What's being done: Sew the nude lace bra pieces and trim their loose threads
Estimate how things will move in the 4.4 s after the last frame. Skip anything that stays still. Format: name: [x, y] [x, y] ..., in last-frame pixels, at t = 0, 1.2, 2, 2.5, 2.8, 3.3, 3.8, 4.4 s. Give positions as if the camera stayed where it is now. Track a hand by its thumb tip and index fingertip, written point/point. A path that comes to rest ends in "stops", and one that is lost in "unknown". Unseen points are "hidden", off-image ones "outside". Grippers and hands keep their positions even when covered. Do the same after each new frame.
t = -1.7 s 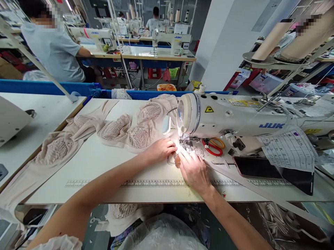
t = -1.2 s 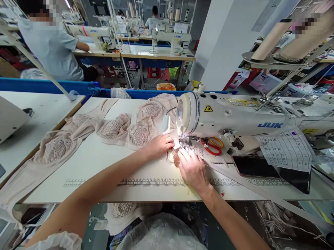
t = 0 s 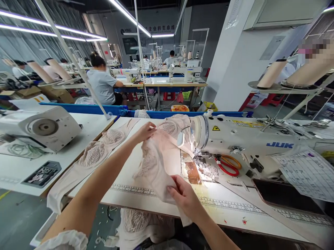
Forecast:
nude lace bra piece: [157, 153] [160, 145] [162, 148] [163, 146] [163, 145] [164, 145] [163, 144] [163, 140]
left hand: [155, 130]/[156, 129] [185, 165]/[190, 168] [188, 180]/[194, 170] [190, 175]/[194, 166] [190, 174]/[194, 165] [189, 173]/[194, 164] [193, 173]/[192, 172] [191, 165]/[190, 167]
right hand: [167, 184]/[165, 183] [180, 189]/[177, 193] [207, 185]/[198, 180] [208, 184]/[198, 178] [208, 183]/[198, 176] [206, 181]/[197, 176] [200, 174]/[194, 172] [200, 177]/[195, 171]

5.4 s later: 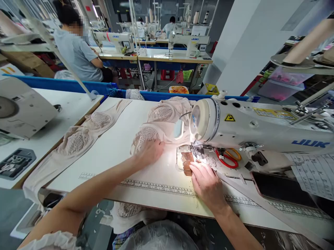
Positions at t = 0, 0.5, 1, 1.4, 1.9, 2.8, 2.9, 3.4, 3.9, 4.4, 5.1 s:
nude lace bra piece: [156, 128] [160, 114] stops
nude lace bra piece: [85, 132] [85, 132] [92, 135] [119, 157] [127, 146] [131, 147] [130, 147] [132, 144] [133, 145] [134, 143] [134, 142]
left hand: [162, 147]/[161, 147] [120, 121]/[119, 116] [113, 123]/[111, 126] [134, 157]/[132, 154] [155, 156]/[159, 152] [185, 169]/[185, 165] [186, 179]/[186, 164] [186, 170]/[187, 156] [188, 166]/[185, 163] [186, 161]/[187, 155] [186, 165]/[186, 166]

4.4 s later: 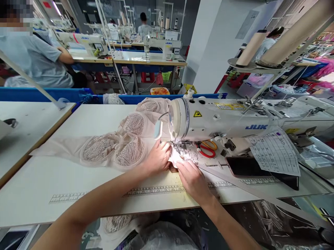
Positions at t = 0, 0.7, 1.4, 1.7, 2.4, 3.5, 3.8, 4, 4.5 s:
nude lace bra piece: [115, 151] [115, 150] [117, 148] [117, 148] [116, 144] [123, 157] [127, 143] stops
left hand: [171, 159]/[171, 154] [171, 163]/[171, 164] [168, 156]/[170, 157] [167, 156]/[170, 157] [163, 148]/[168, 148] [128, 126]/[128, 125] [164, 142]/[165, 140] [171, 137]/[170, 140] [159, 186]/[170, 177]
right hand: [181, 169]/[174, 165] [178, 168]/[174, 162] [179, 165]/[171, 158] [178, 165]/[172, 161] [179, 167]/[172, 160] [159, 179]/[159, 182] [174, 165]/[177, 170] [175, 170]/[177, 167] [170, 183]/[166, 190]

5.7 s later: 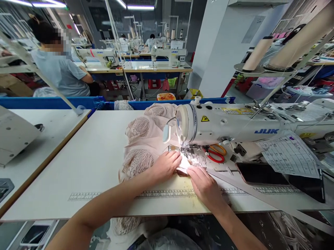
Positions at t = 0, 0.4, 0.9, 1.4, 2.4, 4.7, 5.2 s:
nude lace bra piece: [141, 146] [140, 144] [140, 144] [139, 143] [140, 140] [142, 139] [138, 147]
left hand: [176, 165]/[182, 159] [176, 164]/[183, 156] [174, 162]/[181, 155] [180, 164]/[179, 164] [178, 152]/[177, 154] [175, 140]/[175, 140] [167, 142]/[168, 144]
right hand: [195, 174]/[186, 171] [194, 173]/[185, 171] [192, 171]/[184, 169] [188, 166]/[182, 162] [189, 169]/[182, 165] unknown

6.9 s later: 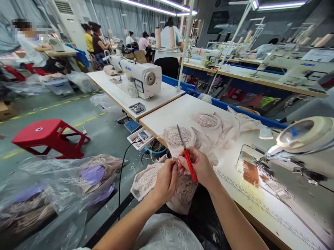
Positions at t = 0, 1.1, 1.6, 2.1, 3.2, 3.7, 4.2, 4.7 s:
nude lace bra piece: [155, 178] [149, 193] [180, 197] [198, 207] [198, 205] outside [212, 228] [205, 217]
red and yellow scissors: [186, 154] [181, 209] [221, 203] [243, 217] [255, 236] outside outside [243, 245]
left hand: [177, 167]/[180, 167] [163, 187]/[161, 190] [182, 182]/[177, 191] [222, 190]/[216, 200] [232, 203]/[215, 206] outside [212, 215]/[211, 218] [203, 212]/[205, 212]
right hand: [174, 159]/[180, 158] [172, 209]/[179, 219] [207, 199]/[209, 188] [222, 208]/[226, 208] [229, 216]/[227, 224] outside [233, 240]/[232, 245] [228, 228]/[229, 235]

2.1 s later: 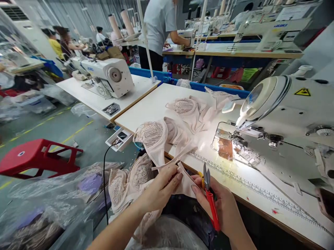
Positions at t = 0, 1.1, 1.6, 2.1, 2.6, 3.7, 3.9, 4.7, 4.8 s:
nude lace bra piece: [164, 194] [166, 192] [233, 235] [186, 209] [179, 201] [177, 187] [178, 185] [173, 188] [172, 189]
red and yellow scissors: [209, 192] [217, 207] outside [222, 227] [213, 217] [194, 196] [202, 194] [197, 194] [196, 194]
left hand: [183, 172]/[182, 183] [192, 183]/[179, 189] [258, 218]/[234, 216] [185, 197]/[187, 200] [177, 196]/[181, 196] [183, 190]/[189, 188] [182, 185]/[184, 185] [175, 181]/[173, 185] [172, 183]/[172, 186]
right hand: [189, 189]/[195, 188] [194, 195]/[197, 202] [264, 240]/[258, 244] [204, 215]/[206, 219] [199, 205]/[202, 211] [191, 195]/[191, 192] [190, 190]/[192, 183] [183, 186]/[189, 188] [181, 188]/[188, 189]

